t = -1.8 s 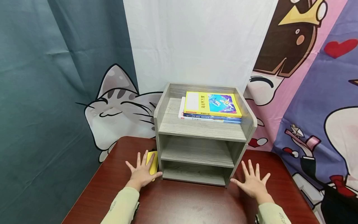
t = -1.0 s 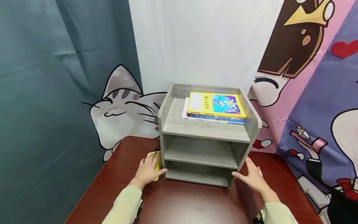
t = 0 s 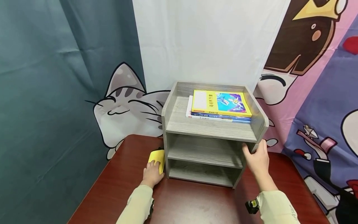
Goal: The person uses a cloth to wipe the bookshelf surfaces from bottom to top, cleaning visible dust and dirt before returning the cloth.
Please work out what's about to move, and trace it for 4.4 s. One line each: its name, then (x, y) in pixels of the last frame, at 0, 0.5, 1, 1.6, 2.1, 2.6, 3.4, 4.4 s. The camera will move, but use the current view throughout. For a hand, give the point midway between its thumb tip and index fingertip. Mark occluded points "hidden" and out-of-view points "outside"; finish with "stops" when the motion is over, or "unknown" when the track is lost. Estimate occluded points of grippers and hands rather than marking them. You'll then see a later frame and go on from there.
yellow cloth: (157, 161) (157, 160) (157, 160) (157, 173) (157, 182) (172, 180) (178, 171) (182, 173)
left hand: (161, 169) (162, 163) (158, 164) (156, 170) (157, 177) (172, 176) (181, 178) (185, 176)

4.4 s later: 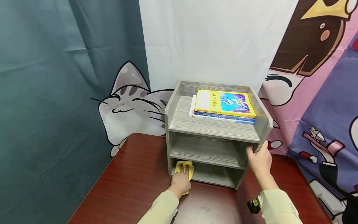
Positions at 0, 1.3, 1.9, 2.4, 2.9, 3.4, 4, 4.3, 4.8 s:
yellow cloth: (184, 172) (188, 171) (182, 171) (195, 172) (184, 170) (197, 170) (197, 171) (204, 171) (209, 173)
left hand: (187, 176) (190, 176) (183, 176) (195, 179) (186, 175) (197, 176) (198, 176) (206, 177) (212, 179)

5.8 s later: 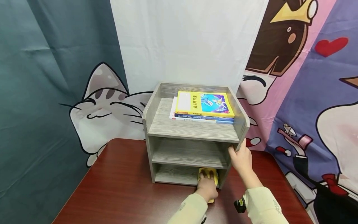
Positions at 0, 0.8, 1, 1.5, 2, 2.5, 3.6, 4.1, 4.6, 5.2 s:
yellow cloth: (209, 178) (216, 185) (218, 182) (220, 186) (222, 184) (220, 185) (209, 180) (196, 178) (167, 175) (179, 174)
left hand: (213, 184) (220, 180) (221, 179) (221, 182) (223, 181) (221, 182) (213, 182) (197, 179) (169, 178) (181, 180)

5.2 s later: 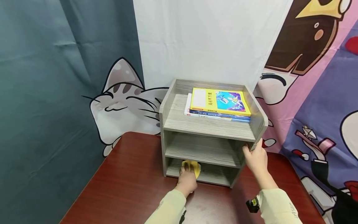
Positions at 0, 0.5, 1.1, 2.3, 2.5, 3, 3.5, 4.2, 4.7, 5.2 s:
yellow cloth: (191, 170) (212, 176) (229, 183) (226, 176) (221, 177) (214, 178) (212, 183) (212, 181) (212, 178) (195, 176)
left hand: (192, 176) (214, 180) (232, 181) (227, 181) (223, 180) (217, 179) (208, 176) unknown
right hand: (252, 143) (251, 144) (251, 144) (252, 144) (251, 144) (249, 146) (224, 179) (211, 175) (211, 175) (195, 174)

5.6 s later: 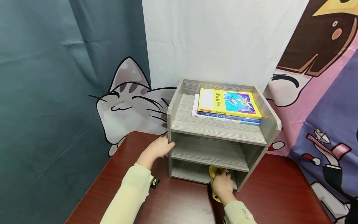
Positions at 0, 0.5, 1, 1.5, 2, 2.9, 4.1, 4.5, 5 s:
yellow cloth: (216, 179) (208, 178) (182, 172) (178, 175) (177, 177) (177, 174) (171, 176) stops
left hand: (173, 141) (173, 141) (173, 142) (172, 146) stops
right hand: (216, 179) (208, 176) (182, 171) (174, 172) (175, 174) (174, 170) (172, 167) stops

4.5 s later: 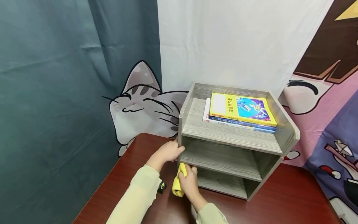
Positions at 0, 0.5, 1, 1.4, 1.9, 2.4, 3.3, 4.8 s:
yellow cloth: (180, 180) (181, 182) (185, 179) (193, 179) (221, 185) (234, 188) (249, 168) (240, 167)
left hand: (183, 149) (182, 150) (183, 147) (183, 148) (183, 145) (182, 146) (183, 142) (182, 111)
right hand: (181, 171) (182, 170) (185, 175) (193, 178) (220, 185) (235, 189) (250, 170) (240, 169)

